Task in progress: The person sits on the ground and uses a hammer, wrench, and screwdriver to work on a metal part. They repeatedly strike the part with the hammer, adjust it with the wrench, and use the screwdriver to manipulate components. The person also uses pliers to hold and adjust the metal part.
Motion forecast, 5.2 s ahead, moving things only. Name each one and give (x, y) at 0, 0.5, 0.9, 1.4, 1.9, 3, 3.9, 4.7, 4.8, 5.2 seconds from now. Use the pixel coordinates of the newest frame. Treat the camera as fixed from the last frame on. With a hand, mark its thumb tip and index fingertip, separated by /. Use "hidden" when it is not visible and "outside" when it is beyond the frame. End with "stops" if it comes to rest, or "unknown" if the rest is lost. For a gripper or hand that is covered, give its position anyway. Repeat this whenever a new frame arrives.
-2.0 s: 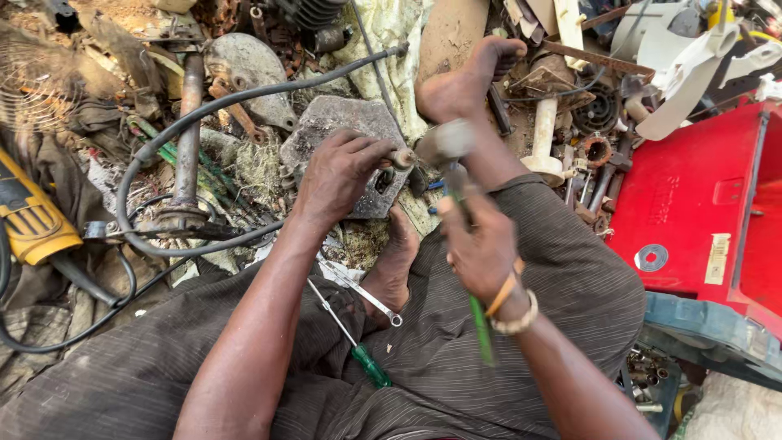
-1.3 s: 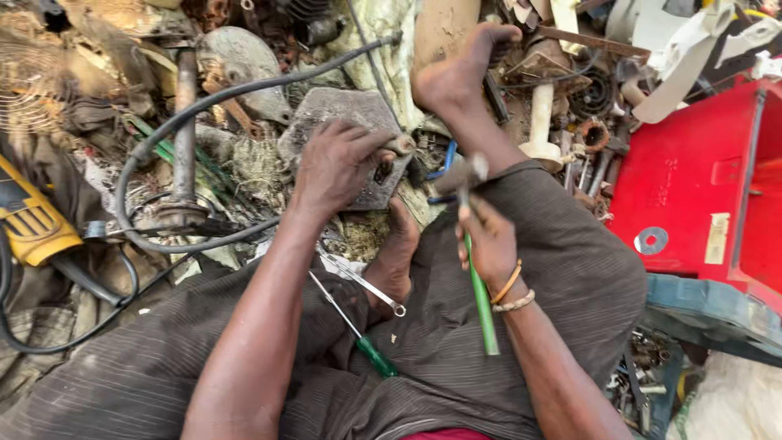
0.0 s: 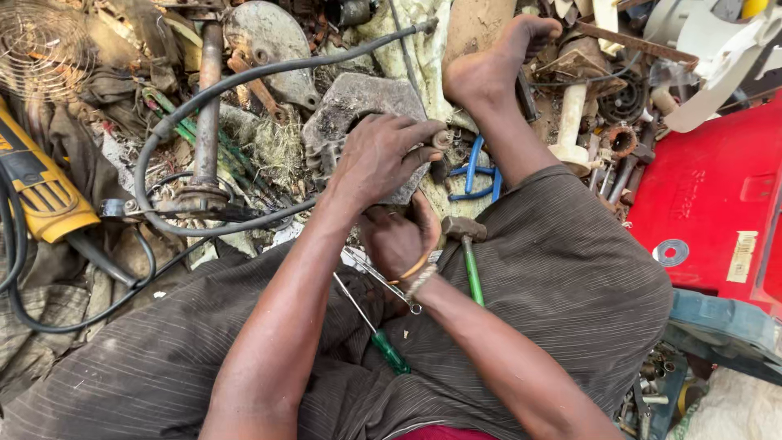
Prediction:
green-handled screwdriver: (373, 329) (375, 322) (397, 322) (543, 171) (533, 161) (519, 155) (502, 148) (519, 146) (506, 150) (502, 159)
finned metal engine part with hose: (332, 161) (335, 163) (341, 163) (347, 156) (350, 156) (356, 159) (363, 162) stops
bent metal pipe with flange: (440, 139) (440, 139) (438, 146) (448, 145) (452, 148) (450, 155) (467, 159) (467, 151) stops
left hand: (438, 158)/(441, 127) (437, 158)/(441, 125) (439, 165)/(450, 127) (451, 163)/(458, 132) (452, 160)/(459, 138) (469, 167)/(453, 154) (478, 149)/(455, 160) (485, 156)/(458, 155) (482, 153)/(457, 146) (485, 148)/(456, 153)
right hand: (367, 229)/(363, 219) (375, 320)/(396, 304) (396, 343)/(395, 312) (562, 202)/(569, 176) (575, 196)/(563, 169) (563, 188)/(561, 161) (553, 187)/(560, 169) (641, 197)/(561, 152) (616, 179)/(564, 140) (551, 167)/(555, 151)

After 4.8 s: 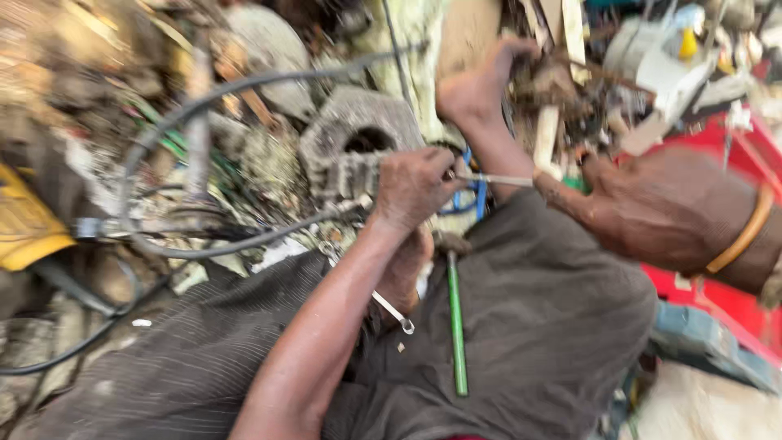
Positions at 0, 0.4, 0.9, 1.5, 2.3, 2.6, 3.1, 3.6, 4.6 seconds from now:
green-handled screwdriver: (525, 182) (531, 186) (514, 184) (537, 191) (518, 198) (530, 192) (525, 182) (533, 184) (524, 189)
right hand: (598, 203)/(549, 166) (544, 192)/(541, 177) (572, 207)/(541, 182) (554, 191)/(549, 181) (575, 220)/(574, 202) (548, 206)/(549, 184) (546, 194)/(549, 173) (569, 186)/(548, 178) (582, 211)/(538, 180)

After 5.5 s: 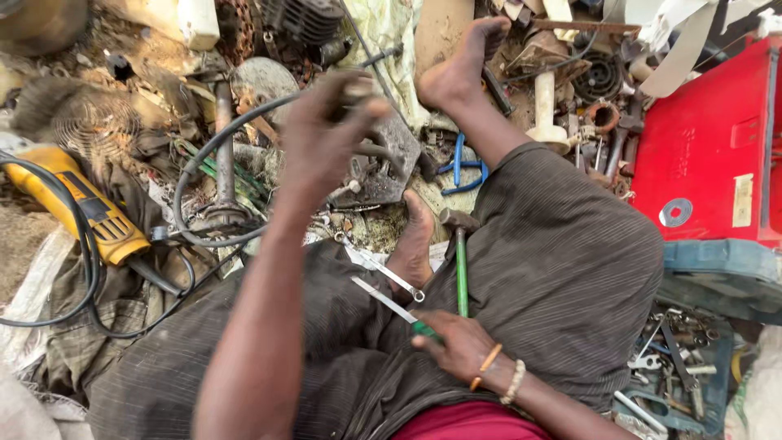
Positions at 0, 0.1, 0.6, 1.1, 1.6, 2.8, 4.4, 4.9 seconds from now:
green-handled hammer: (462, 266) (462, 266) (462, 266) (462, 266) (471, 256) (507, 83) (496, 58) (456, 72)
green-handled screwdriver: (406, 315) (388, 305) stops
finned metal engine part with hose: (354, 175) (354, 175) (313, 150) (216, 75) stops
bent metal pipe with flange: (360, 122) (290, 122) (156, 148) (317, 169) (317, 172) (306, 177) (320, 172) (309, 164)
left hand: (382, 104)/(372, 81) (313, 96)/(304, 85) (178, 131)/(162, 122) (327, 162)/(316, 164) (317, 178)/(312, 187) (301, 181)/(300, 185) (310, 182)/(311, 193) (299, 175)/(305, 187)
right hand: (417, 342)/(417, 323) (399, 324)/(397, 300) (329, 173)/(294, 150) (411, 175)/(420, 157) (461, 251)/(473, 228) (440, 121)/(449, 91) (472, 113)/(466, 110) (449, 132)/(450, 117)

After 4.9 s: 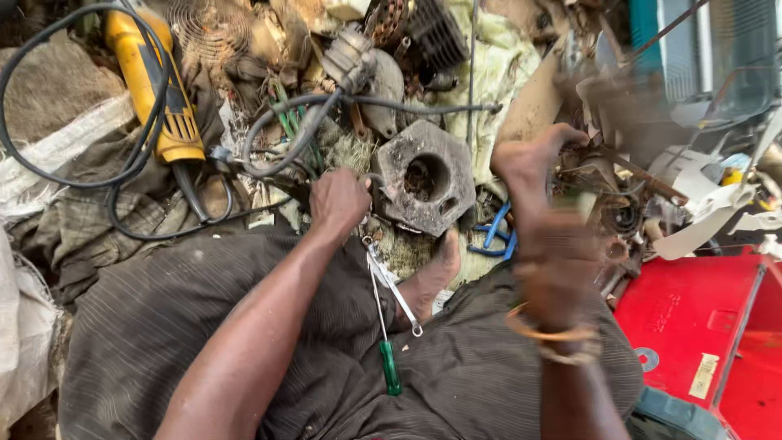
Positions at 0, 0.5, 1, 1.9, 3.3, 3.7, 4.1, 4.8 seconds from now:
green-handled hammer: (580, 196) (529, 217) (445, 280) (452, 284) (512, 277) stops
bent metal pipe with flange: (371, 181) (367, 182) (371, 188) (384, 188) (345, 197) (362, 192) (364, 185) (355, 186)
narrow steel chisel: hidden hidden hidden hidden hidden (525, 296) (525, 296) (535, 326)
left hand: (358, 186)/(355, 198) (357, 183)/(349, 195) (368, 187)/(360, 190) (372, 181)/(369, 183) (346, 209)/(341, 186) (353, 201)/(350, 175) (352, 203)/(352, 172) (348, 203)/(347, 169)
right hand: (533, 233)/(537, 219) (507, 250)/(509, 225) (439, 280)/(445, 277) (439, 278)/(453, 276) (553, 250)/(586, 238) unknown

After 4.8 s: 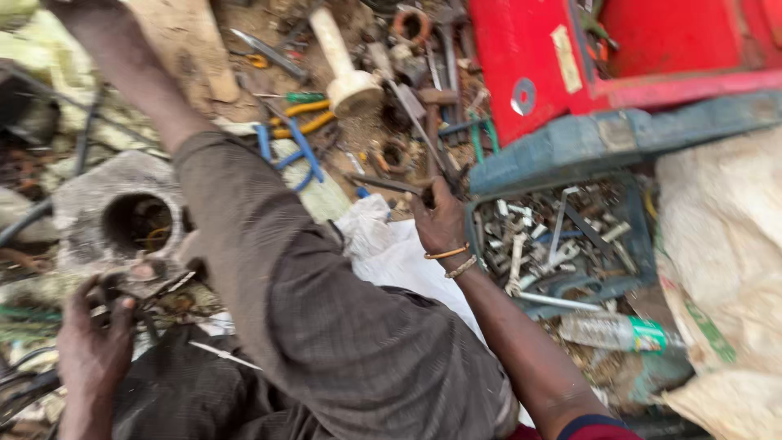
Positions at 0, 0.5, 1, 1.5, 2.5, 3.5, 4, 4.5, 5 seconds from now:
bent metal pipe with flange: (116, 284) (115, 285) (122, 272) (132, 265) (109, 288) (147, 272) (159, 267) (155, 266) (150, 267)
dark flat steel bar: hidden hidden (465, 180) (469, 169) (493, 104) (122, 266) (127, 256) (133, 250) (129, 248)
narrow steel chisel: (389, 185) (361, 190) (361, 190) (361, 190) hidden hidden hidden hidden hidden
left hand: (125, 303)/(89, 284) (124, 305)/(87, 282) (134, 299)/(98, 274) (144, 290)/(112, 263) (104, 278)/(115, 288) (141, 284)/(146, 262) (149, 280)/(155, 258) (149, 281)/(152, 259) (148, 282)/(147, 259)
right hand: (409, 200)/(417, 191) (429, 223)/(432, 204) (451, 205)/(456, 191) (451, 206)/(454, 183) (421, 163)/(466, 114) (132, 258)/(100, 223) (132, 246)/(105, 205) (136, 239)/(115, 197) (135, 237)/(108, 196)

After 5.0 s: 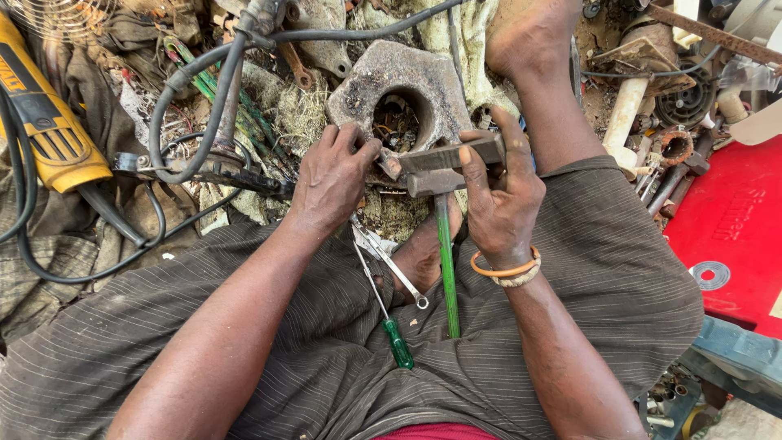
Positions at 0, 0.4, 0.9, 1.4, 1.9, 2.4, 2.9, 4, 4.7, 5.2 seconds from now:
green-handled hammer: (444, 242) (444, 242) (444, 242) (470, 245) outside outside (575, 270) (673, 294) outside (552, 269)
bent metal pipe with flange: (380, 156) (372, 160) (359, 165) (340, 173) (340, 173) (340, 173) (340, 173) (340, 173) (340, 173) hidden
dark flat steel bar: (450, 155) (461, 153) (481, 142) (475, 139) (470, 150) (467, 151) (453, 168) (457, 146) (452, 146) (434, 92)
left hand: (356, 163)/(374, 144) (450, 180)/(454, 125) (488, 176)/(479, 163) (488, 171)/(479, 166) (489, 182)/(475, 174) (485, 180)/(471, 172) (465, 199)/(471, 176) (468, 178)/(443, 171) (464, 178)/(442, 169) (456, 127)/(436, 124)
right hand: (465, 153)/(498, 109) (464, 154)/(496, 108) (469, 176)/(525, 128) (476, 231)/(465, 236) (725, 283)/(683, 248) (655, 273)/(642, 238) (560, 269)/(541, 249) (646, 307)/(613, 272) (620, 269)/(612, 234) (546, 262)/(527, 247)

